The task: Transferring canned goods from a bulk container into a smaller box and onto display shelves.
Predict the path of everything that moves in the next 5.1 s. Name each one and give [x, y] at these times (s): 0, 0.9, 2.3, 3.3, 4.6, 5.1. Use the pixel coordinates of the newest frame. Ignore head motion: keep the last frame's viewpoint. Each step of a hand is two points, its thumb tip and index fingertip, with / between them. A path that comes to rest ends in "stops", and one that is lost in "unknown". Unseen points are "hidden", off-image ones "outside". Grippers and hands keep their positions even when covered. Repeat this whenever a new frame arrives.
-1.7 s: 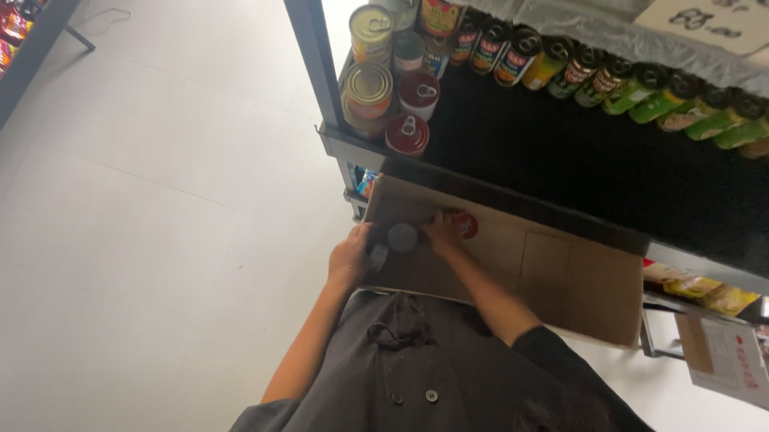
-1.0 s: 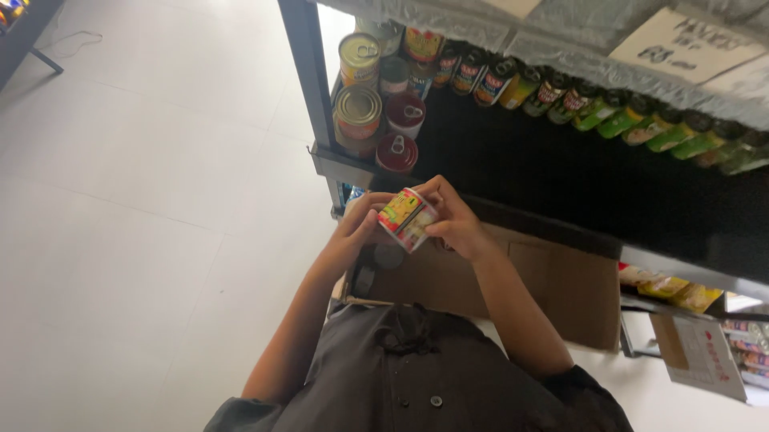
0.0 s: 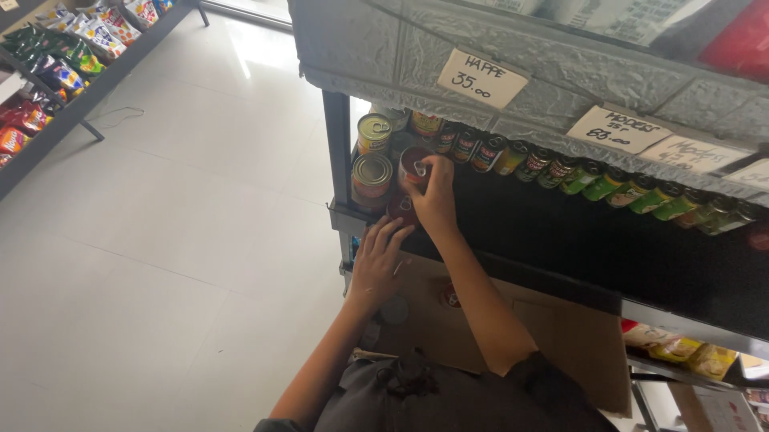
red-lidded pull-tab can: [447, 294] [454, 297] [415, 261] [407, 202] stops
short silver can: [370, 335] hidden hidden hidden [392, 317] [378, 290]
short yellow-label can: [394, 311] [394, 311] hidden [389, 302] [411, 327] [429, 337]
long cardboard box: [505, 336] [480, 322] [481, 310] [471, 314] [483, 321] [482, 317]
left hand: [407, 260]/[410, 226] [389, 316]/[386, 311] [419, 286]/[398, 238] [370, 307]/[369, 302] [395, 329]/[391, 307] [389, 292]/[369, 276]
right hand: [403, 184]/[423, 162] [446, 308]/[463, 283] [413, 284]/[433, 241] [393, 311]/[386, 301] [405, 340]/[395, 310] [430, 317]/[414, 318]

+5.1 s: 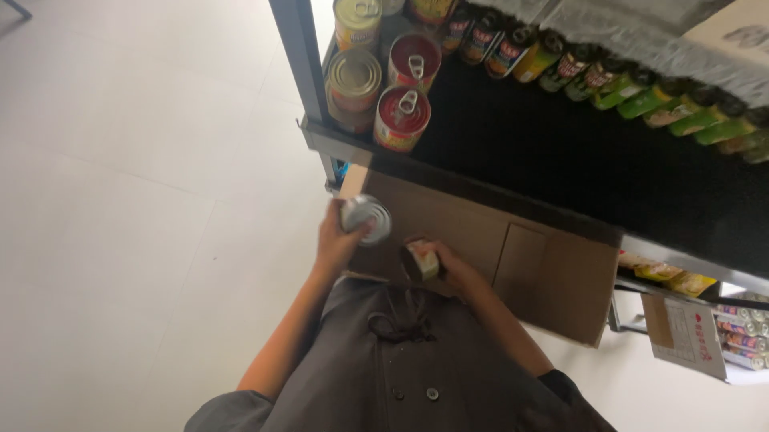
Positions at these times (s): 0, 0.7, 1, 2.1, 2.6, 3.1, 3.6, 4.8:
short silver can: [367, 220] [379, 260] [362, 290] [134, 169] [142, 75] outside outside outside
short yellow-label can: [421, 260] [435, 287] [423, 309] [233, 231] [221, 169] [187, 149] [222, 92] outside
long cardboard box: [481, 252] [488, 261] [470, 278] [253, 201] [228, 149] [197, 90] [242, 66] [257, 15]
left hand: [379, 224]/[356, 203] [384, 274]/[362, 249] [365, 301]/[344, 279] [106, 177]/[108, 154] [113, 69]/[125, 44] outside outside outside
right hand: [423, 244]/[406, 243] [440, 267]/[426, 274] [429, 286]/[416, 293] [242, 208]/[222, 215] [234, 152]/[214, 147] [198, 134]/[198, 127] [234, 73]/[231, 68] outside

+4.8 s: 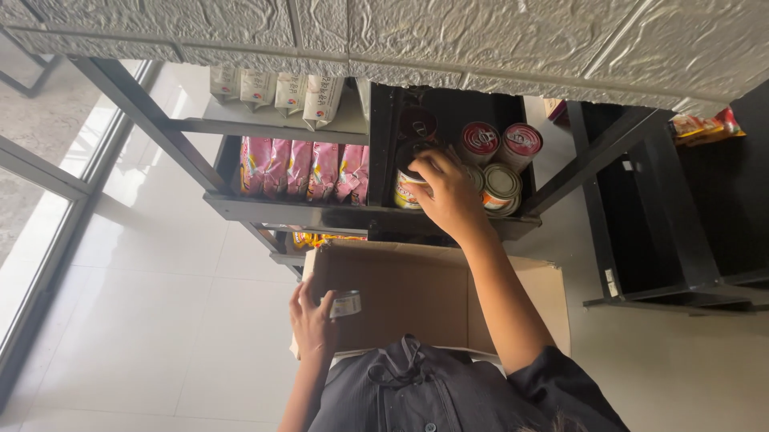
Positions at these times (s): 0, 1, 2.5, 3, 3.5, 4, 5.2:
short silver can: [344, 304] [440, 146] [414, 146] [414, 146] hidden hidden hidden
long cardboard box: [433, 300] [441, 306] [469, 342] [540, 362] [589, 351] [596, 251] [543, 63]
left hand: [330, 320]/[335, 294] [421, 202]/[414, 172] [422, 384]/[433, 387] [518, 405]/[507, 407] [555, 372]/[542, 382] [551, 249]/[541, 260] [556, 99]/[540, 101]
right hand: [409, 186]/[414, 170] [443, 180]/[458, 163] [443, 403]/[445, 398] [527, 423]/[521, 411] [568, 399]/[559, 397] [573, 296]/[565, 300] [583, 117]/[574, 120]

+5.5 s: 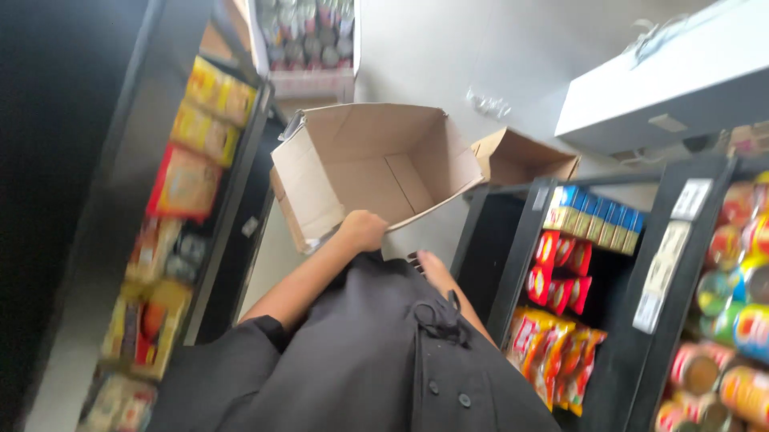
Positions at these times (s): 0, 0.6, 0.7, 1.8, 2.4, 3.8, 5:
long cardboard box: [375, 172] [426, 105] [434, 75] outside outside outside outside
wide brown cardboard box: hidden [184, 10] [184, 10] [184, 10] [184, 10] [187, 37] outside
left hand: [374, 241]/[377, 238] [440, 148]/[436, 150] [443, 115]/[440, 117] outside outside [258, 18]/[257, 30] outside
right hand: [420, 251]/[410, 257] [470, 157]/[465, 161] [478, 120]/[476, 123] outside outside outside outside

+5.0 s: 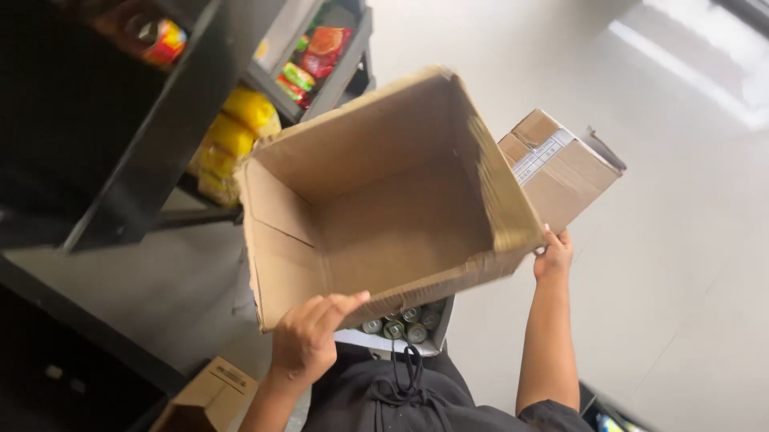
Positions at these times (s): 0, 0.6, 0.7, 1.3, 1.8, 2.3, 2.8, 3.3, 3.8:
long cardboard box: [559, 172] [449, 167] [429, 163] [373, 164] [350, 144] stops
wide brown cardboard box: [384, 204] [306, 380] [296, 399] outside [327, 382] [408, 307] [391, 375] [394, 336] [388, 337]
left hand: [326, 315]/[360, 291] outside outside outside outside outside outside outside outside
right hand: [547, 227]/[552, 217] [449, 193]/[448, 180] [426, 190]/[426, 177] [381, 219]/[375, 209] [472, 334]/[450, 300] [511, 256]/[496, 234] outside [331, 402]/[315, 386] [325, 407]/[314, 386]

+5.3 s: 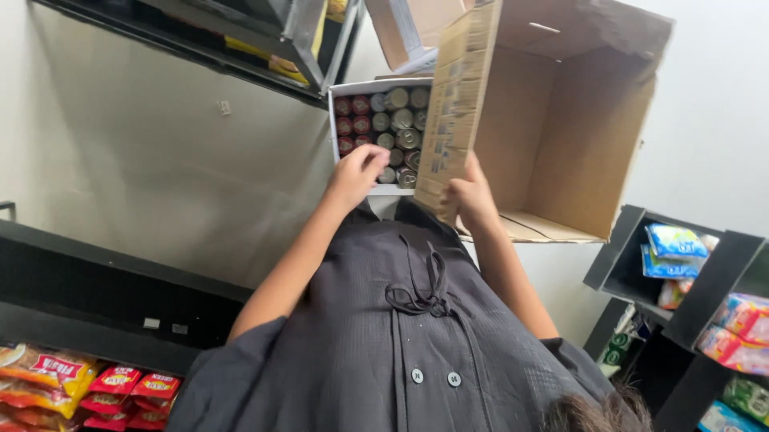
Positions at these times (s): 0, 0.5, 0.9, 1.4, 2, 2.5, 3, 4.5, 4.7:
wide brown cardboard box: [547, 120] [554, 135] [575, 156] [471, 188] [496, 196] [532, 204] [544, 151] [611, 179] [611, 179]
left hand: [384, 156]/[386, 156] [432, 163]/[403, 129] [427, 170]/[417, 146] [339, 213]/[321, 198] [468, 209]/[464, 197] [514, 197]/[510, 174] [506, 179]/[506, 153] [556, 199]/[545, 198] [549, 200]/[541, 201]
right hand: [450, 188]/[454, 143] [581, 168]/[612, 146] [593, 158]/[612, 145] [495, 184]/[506, 160] [508, 193]/[525, 163] [592, 176]/[585, 172] [587, 145]/[577, 145] outside outside/[747, 201]

